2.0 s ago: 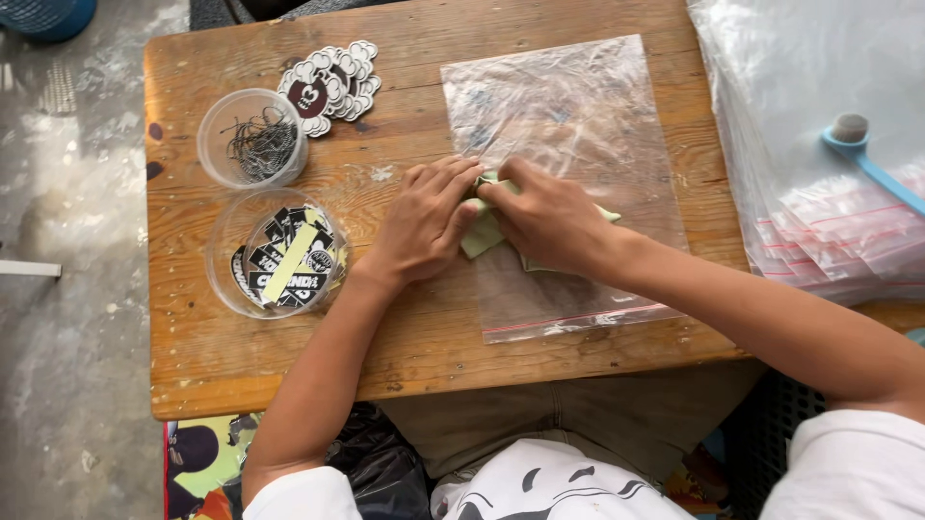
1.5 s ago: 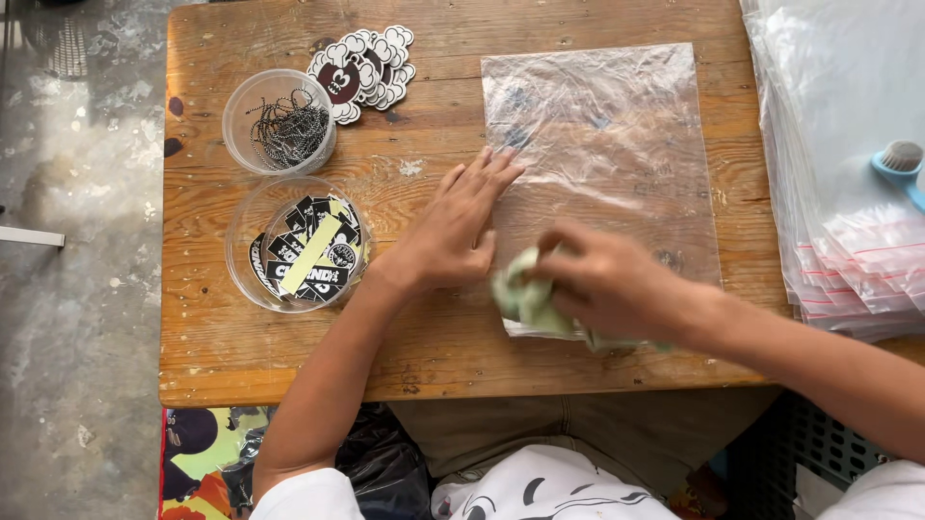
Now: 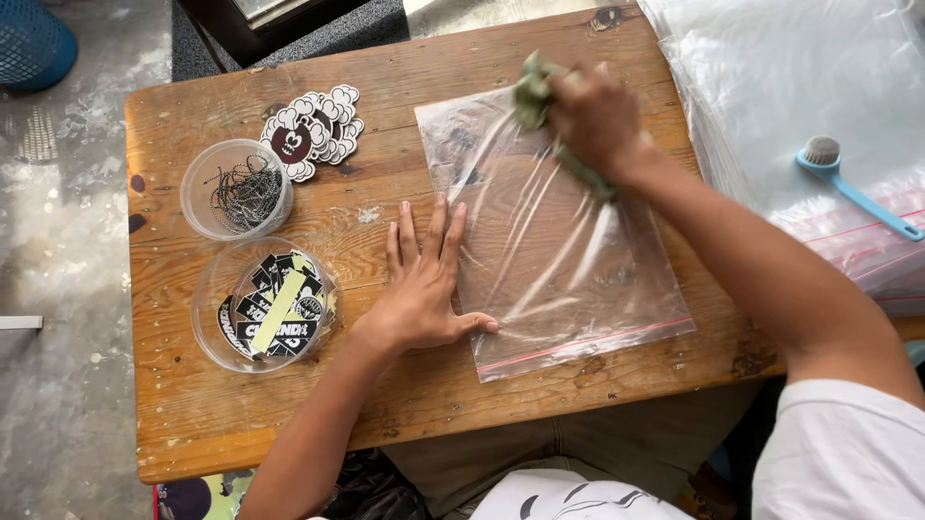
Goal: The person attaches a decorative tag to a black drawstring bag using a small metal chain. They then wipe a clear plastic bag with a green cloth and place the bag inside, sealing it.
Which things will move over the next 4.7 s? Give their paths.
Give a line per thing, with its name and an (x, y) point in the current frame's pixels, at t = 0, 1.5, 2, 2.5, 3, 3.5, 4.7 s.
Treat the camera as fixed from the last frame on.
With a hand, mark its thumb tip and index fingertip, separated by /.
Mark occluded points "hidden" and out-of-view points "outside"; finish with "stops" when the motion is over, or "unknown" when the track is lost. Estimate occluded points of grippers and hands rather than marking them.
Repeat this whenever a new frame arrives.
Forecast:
green cloth: (542, 104) (611, 255) (495, 409) (450, 240) (442, 172) (619, 97) hidden
left hand: (502, 333)/(462, 206) (497, 302)/(469, 222) (450, 259)/(467, 214) (494, 337)/(416, 212) (505, 322)/(457, 212) (504, 335)/(466, 218) (496, 313)/(507, 250)
right hand: (546, 92)/(547, 80) (630, 252)/(615, 232) (515, 383)/(479, 372) (441, 221)/(421, 199) (457, 138)/(458, 127) (627, 73)/(628, 60) unknown

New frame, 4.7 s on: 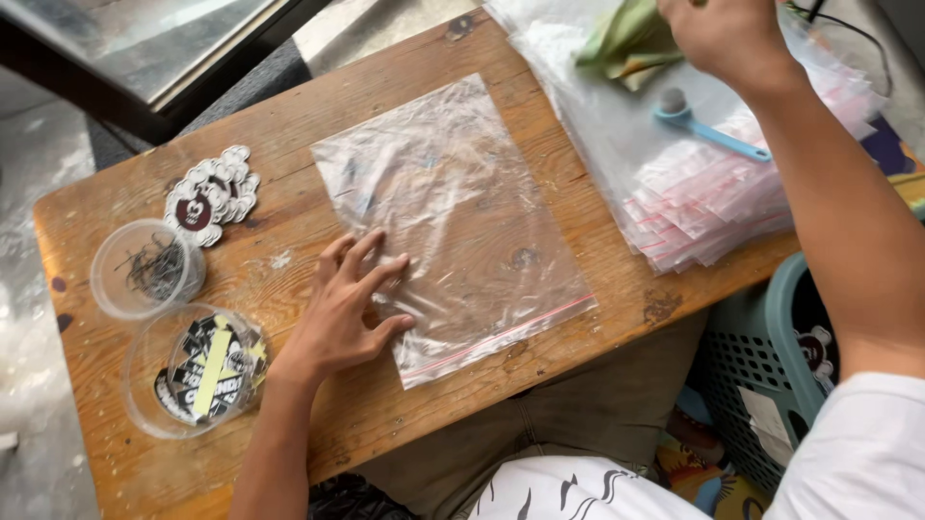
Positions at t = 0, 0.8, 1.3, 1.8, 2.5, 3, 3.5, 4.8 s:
green cloth: hidden (613, 29) (613, 29) (609, 16) (465, 115) (355, 307) (361, 312) (400, 117)
clear plastic zip bag: (451, 228) (393, 221) (459, 255) (458, 240) (458, 241) (454, 227) (444, 226) (453, 238)
left hand: (414, 324)/(409, 264) (282, 249)/(322, 246) (381, 283)/(345, 254) (389, 273)/(380, 242) (367, 266)/(370, 227) (376, 269)/(367, 233) (366, 299)/(343, 224) (420, 336)/(370, 236)

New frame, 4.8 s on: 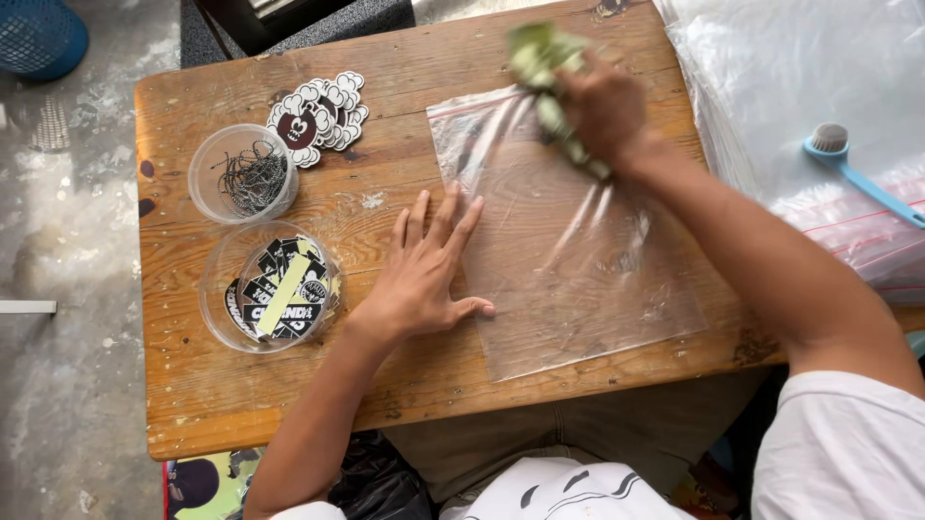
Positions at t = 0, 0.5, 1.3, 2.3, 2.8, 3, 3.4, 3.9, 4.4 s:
green cloth: (549, 84) (509, 212) (534, 273) (512, 279) (486, 386) (502, 275) (422, 163) (475, 191) (617, 70)
clear plastic zip bag: (561, 224) (557, 203) (558, 209) (553, 214) (559, 223) (556, 208) (562, 221) stops
left hand: (498, 314)/(476, 201) (508, 320)/(479, 206) (511, 343)/(485, 215) (473, 254)/(485, 213) (453, 276)/(481, 211) (474, 302)/(467, 195) (501, 326)/(446, 203) (496, 321)/(471, 214) (496, 324)/(471, 212)
right hand: (552, 84)/(562, 87) (527, 231)/(516, 207) (545, 289)/(531, 262) (530, 291)/(502, 270) (524, 384)/(498, 376) (524, 282)/(502, 256) (438, 184)/(430, 162) (488, 197)/(489, 181) (609, 68)/(629, 69)

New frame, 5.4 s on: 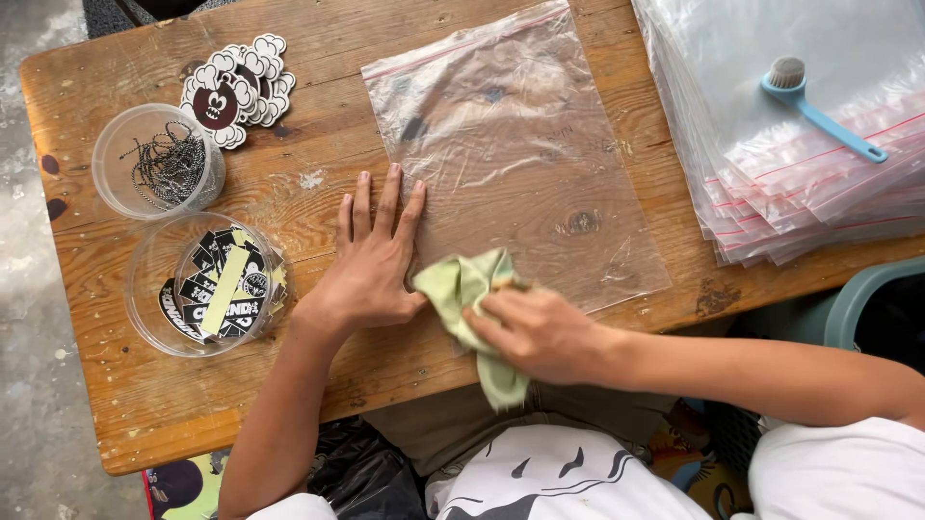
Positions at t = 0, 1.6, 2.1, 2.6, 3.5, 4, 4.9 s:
green cloth: (474, 306) hidden outside stops
clear plastic zip bag: (513, 170) (517, 185) (513, 151) (451, 116) (510, 137) (507, 134) (513, 121)
left hand: (430, 304)/(420, 185) (444, 289)/(458, 212) (453, 248)/(457, 245) (330, 174)/(347, 163) (504, 290)/(494, 278) (501, 267)/(494, 268) (569, 351)/(553, 274)

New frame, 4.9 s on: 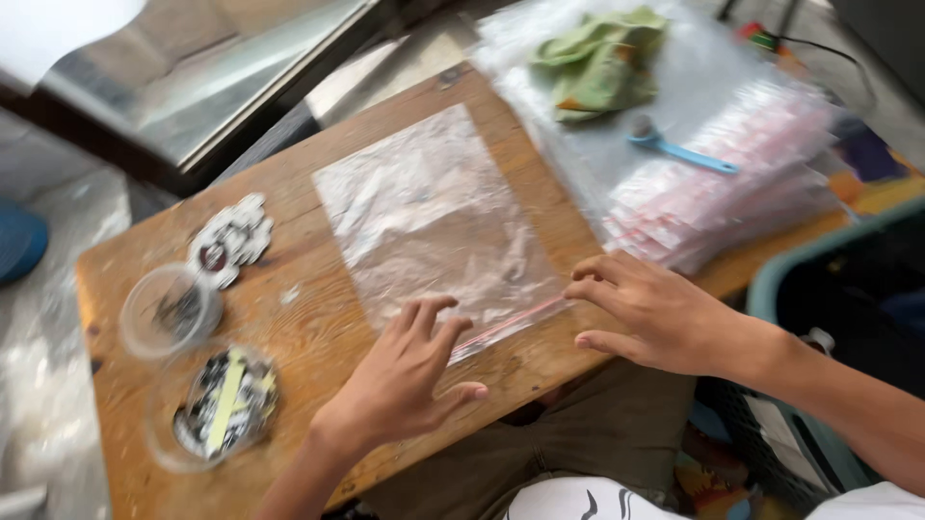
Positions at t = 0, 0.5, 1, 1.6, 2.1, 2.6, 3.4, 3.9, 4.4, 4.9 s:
clear plastic zip bag: (437, 234) (437, 234) (437, 234) (437, 234) (437, 234) (437, 234) (437, 234) (437, 234) (437, 234) (418, 231)
black pouch with skull tag: hidden outside (903, 402) (884, 394) outside (511, 309) (436, 320) (424, 328) (513, 293) (533, 285)
left hand: (493, 392)/(469, 330) (808, 369)/(802, 356) (798, 322)/(786, 286) (799, 313)/(787, 259) (761, 191)/(825, 204) (460, 243)/(453, 255) (422, 268)/(416, 274) (438, 276)/(437, 281) (461, 331)/(451, 310) (469, 348)/(455, 340)
right hand: (581, 343)/(571, 297) outside outside outside outside (593, 331)/(583, 272) (488, 324)/(464, 265) (453, 372)/(458, 296) (542, 285)/(532, 258) (569, 283)/(555, 250)

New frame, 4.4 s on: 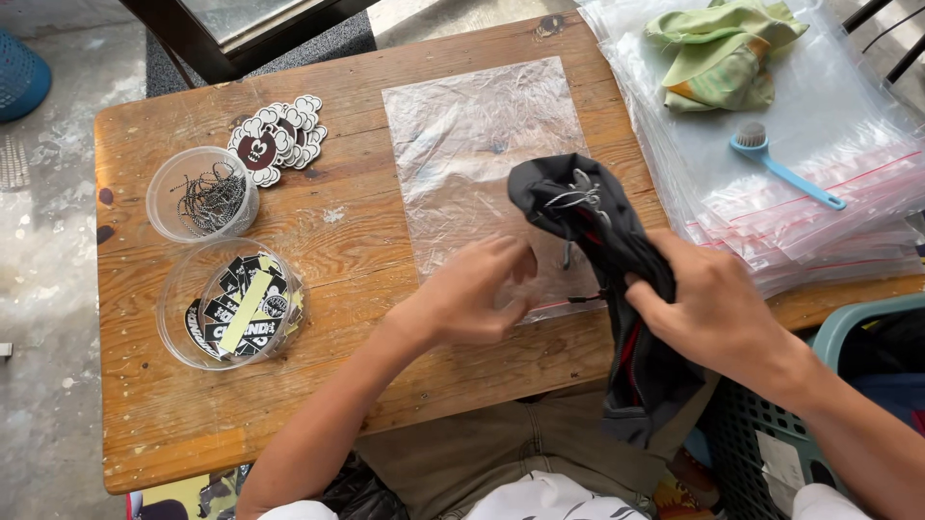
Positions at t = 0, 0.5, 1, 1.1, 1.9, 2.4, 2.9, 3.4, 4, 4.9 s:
clear plastic zip bag: (488, 188) (493, 186) (499, 169) (499, 172) (479, 170) (466, 165) (463, 169) (467, 170) (477, 177) (504, 170)
black pouch with skull tag: (622, 282) (651, 281) (630, 332) (634, 332) (587, 295) (553, 282) (547, 275) (525, 279) (520, 278) (514, 226)
left hand: (533, 303)/(528, 278) (528, 322)/(515, 310) (520, 288)/(509, 281) (520, 272)/(508, 275) (541, 261)/(534, 266) (528, 262)/(520, 263) (507, 311)/(492, 285) (500, 329)/(479, 289) (494, 416)/(480, 305) (457, 344)/(453, 296)
right hand: (639, 282)/(634, 250) (671, 288)/(666, 250) (673, 355)/(648, 316) (677, 356)/(654, 320) (606, 314)/(604, 287) (607, 241)/(629, 213) (600, 239)/(619, 240) (613, 243)/(618, 241) (615, 383)/(584, 239) (594, 315)/(614, 281)

